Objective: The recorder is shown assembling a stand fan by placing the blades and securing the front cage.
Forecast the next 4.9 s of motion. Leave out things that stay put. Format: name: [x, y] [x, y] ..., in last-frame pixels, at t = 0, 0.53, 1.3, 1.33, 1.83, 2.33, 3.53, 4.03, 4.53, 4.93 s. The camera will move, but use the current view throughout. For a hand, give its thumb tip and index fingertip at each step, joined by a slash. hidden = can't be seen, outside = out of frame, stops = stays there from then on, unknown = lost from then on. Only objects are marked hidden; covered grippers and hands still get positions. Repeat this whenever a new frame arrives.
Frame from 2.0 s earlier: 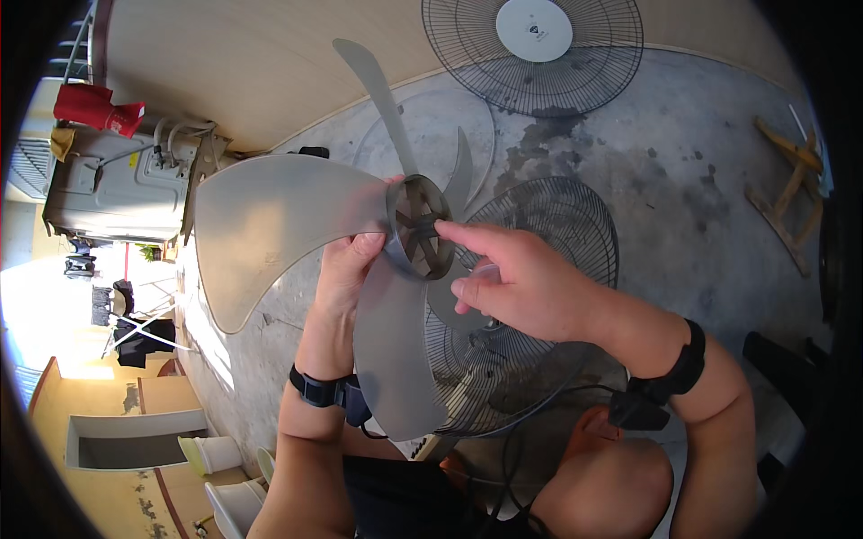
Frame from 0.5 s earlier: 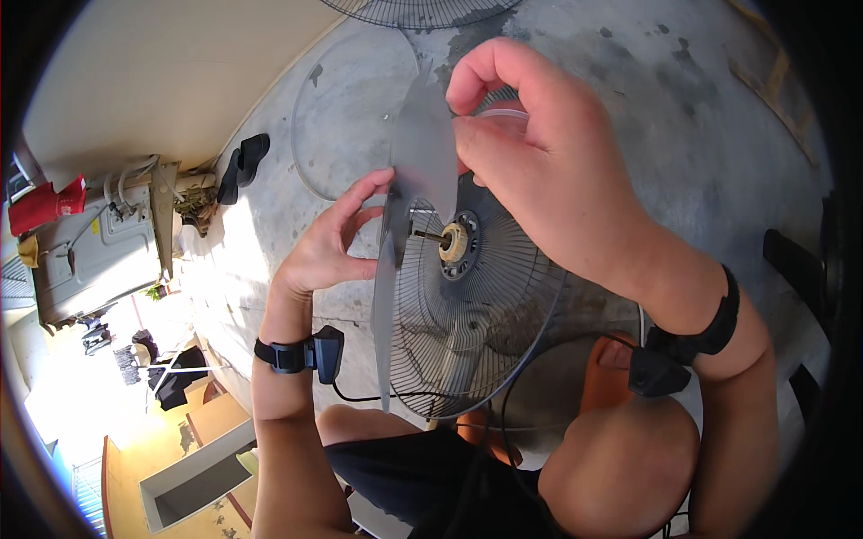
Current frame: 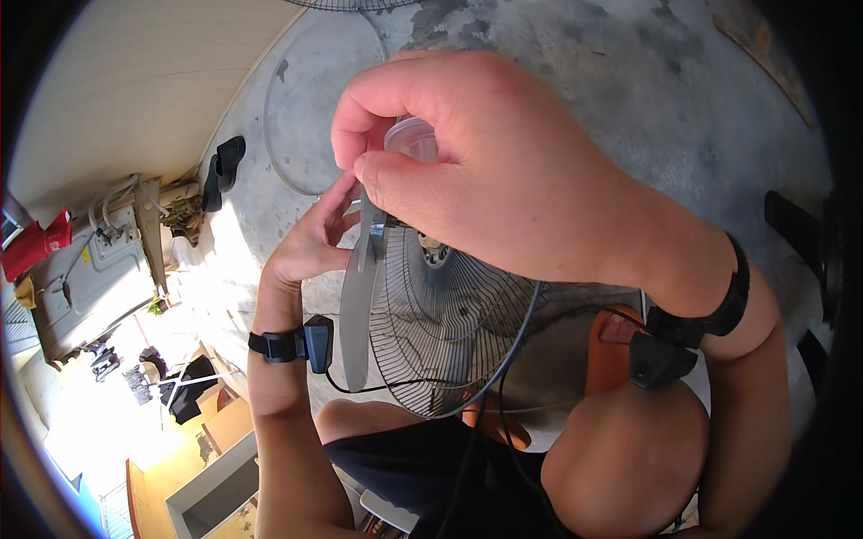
translucent gray fan blade assembly: [374, 232] [362, 235] [378, 227] [376, 227] [364, 225] [404, 233] [419, 235] [414, 229] [418, 226] [416, 219]
clear plastic blade locking cap: [411, 140] [401, 141] [454, 101] [454, 98] [444, 100] [479, 46] hidden hidden hidden hidden
left hand: [370, 265]/[362, 167] [371, 264]/[363, 172] [360, 270]/[374, 178] [360, 270]/[372, 177] [360, 271]/[360, 189] [395, 275]/[418, 191] [405, 282]/[429, 198] [390, 274]/[414, 192] [411, 264]/[412, 185] [413, 252]/[406, 185]
right hand: [390, 164]/[392, 168] [377, 188]/[385, 191] [451, 123]/[444, 108] [446, 118]/[442, 104] [435, 118]/[429, 112] [436, 55]/[424, 41] [495, 283]/[460, 232] [483, 275]/[455, 224] [483, 273]/[455, 212] [491, 266]/[467, 216]

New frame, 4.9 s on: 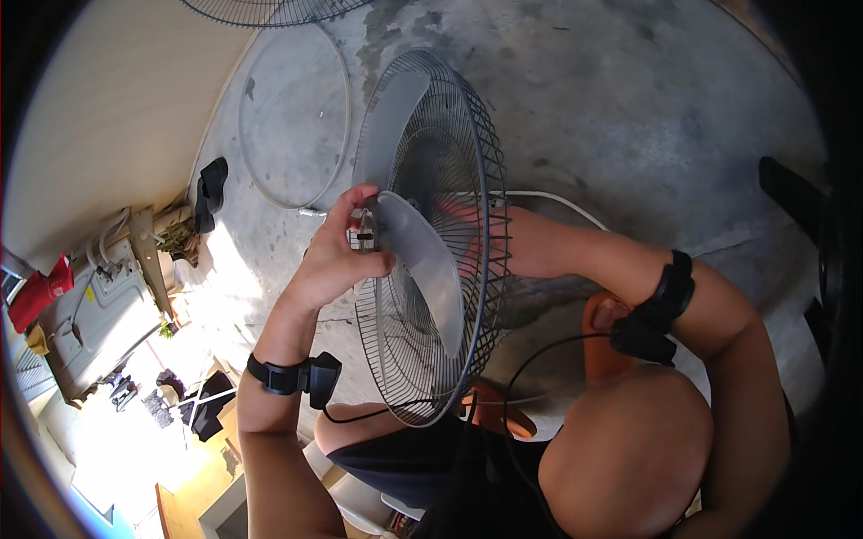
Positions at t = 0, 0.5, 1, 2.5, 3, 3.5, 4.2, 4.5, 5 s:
translucent gray fan blade assembly: [386, 226] [332, 235] [331, 235] [316, 237] [312, 238] [317, 238] [338, 234] [337, 233] [355, 236]
left hand: [385, 261]/[373, 193] [343, 258]/[335, 188] [321, 262]/[328, 188] [291, 270]/[309, 182] [280, 272]/[304, 177] [323, 263]/[308, 190] [353, 265]/[336, 190] [352, 266]/[336, 189] [363, 279]/[351, 195]
right hand: [461, 268]/[436, 217] [465, 255]/[434, 226] [463, 253]/[437, 236] [472, 252]/[438, 222] [476, 252]/[448, 228] [471, 259]/[442, 231] [469, 253]/[436, 220] [466, 253]/[437, 229] [464, 253]/[435, 228]

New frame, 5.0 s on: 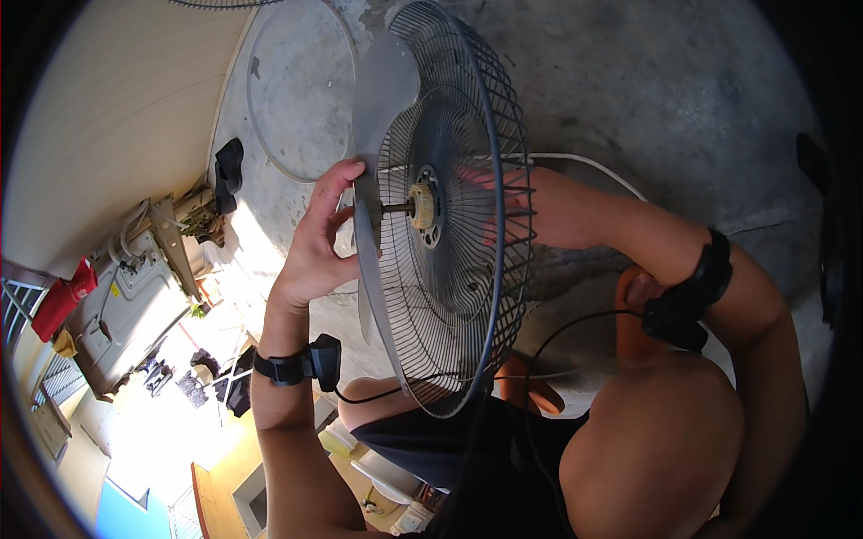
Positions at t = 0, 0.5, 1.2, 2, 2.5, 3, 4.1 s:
translucent gray fan blade assembly: [368, 209] [396, 213] [404, 211] [407, 205] [412, 193] [276, 302] [276, 302]
clear plastic blade locking cap: hidden hidden hidden hidden hidden [250, 234] [392, 193]
left hand: [379, 255]/[360, 166] [410, 249]/[392, 160] [417, 249]/[391, 156] [385, 255]/[376, 198] [413, 207]/[407, 182] [291, 277]/[201, 240] [392, 198]/[389, 203]
right hand: [486, 225]/[454, 197] [490, 232]/[457, 202] [480, 246]/[451, 216] [509, 205]/[476, 189] [568, 156]/[548, 147] [153, 130]/[220, 156] [455, 253]/[432, 249]

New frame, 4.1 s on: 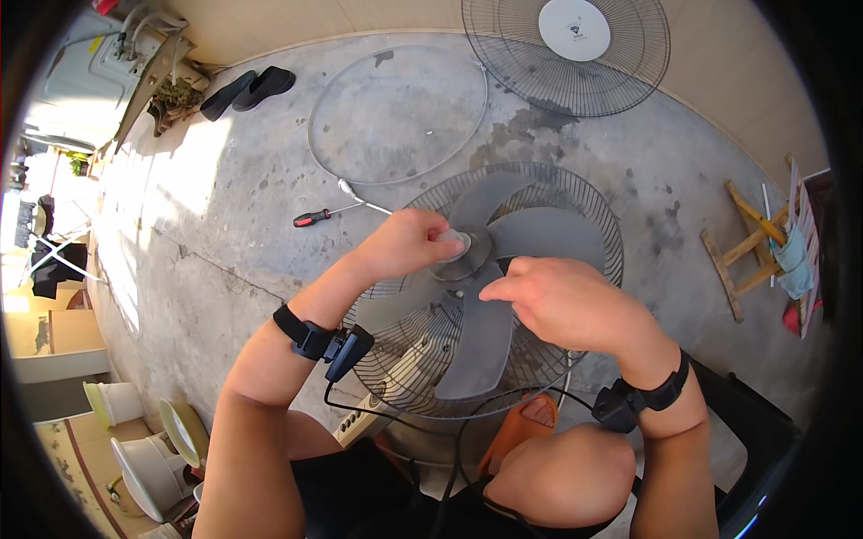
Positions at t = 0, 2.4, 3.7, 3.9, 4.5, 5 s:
left hand: [456, 247]/[438, 247] [439, 258]/[468, 240] [464, 242]/[467, 219] [456, 252]/[460, 233] [455, 217]/[446, 215] [450, 249]/[455, 231]
right hand: [524, 306]/[496, 296] [508, 334]/[514, 321] [509, 334]/[515, 322] [509, 335]/[514, 322] [510, 334]/[512, 320] [521, 325]/[514, 308]

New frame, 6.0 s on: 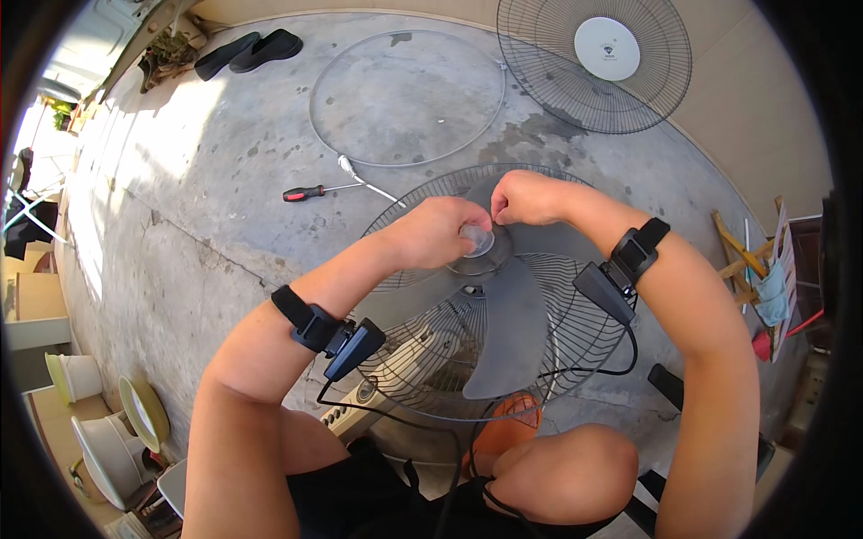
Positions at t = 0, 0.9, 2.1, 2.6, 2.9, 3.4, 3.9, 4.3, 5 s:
left hand: [469, 248]/[485, 229] [469, 244]/[477, 228] [470, 250]/[469, 227] [472, 245]/[473, 219] [465, 242]/[469, 216] [466, 241]/[475, 215] [473, 250]/[463, 227] [482, 250]/[475, 223] [472, 228]/[466, 209]
right hand: [501, 223]/[500, 218] [655, 178]/[656, 152] [554, 281]/[528, 262] [687, 188]/[677, 157] [759, 155]/[704, 124] [628, 223]/[593, 191] [554, 294]/[524, 283] [551, 299]/[528, 289] [545, 312]/[537, 300]

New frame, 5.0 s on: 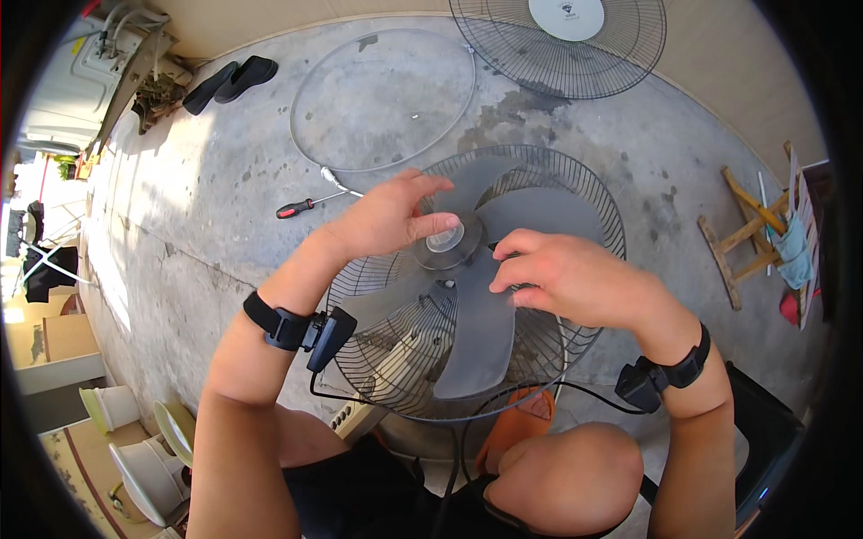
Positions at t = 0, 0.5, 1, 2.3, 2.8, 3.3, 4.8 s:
left hand: [441, 222]/[436, 203] [457, 236]/[442, 223] [451, 241]/[437, 224] [442, 245]/[426, 227] [436, 237]/[419, 222] [437, 228]/[426, 218] [458, 238]/[431, 223]

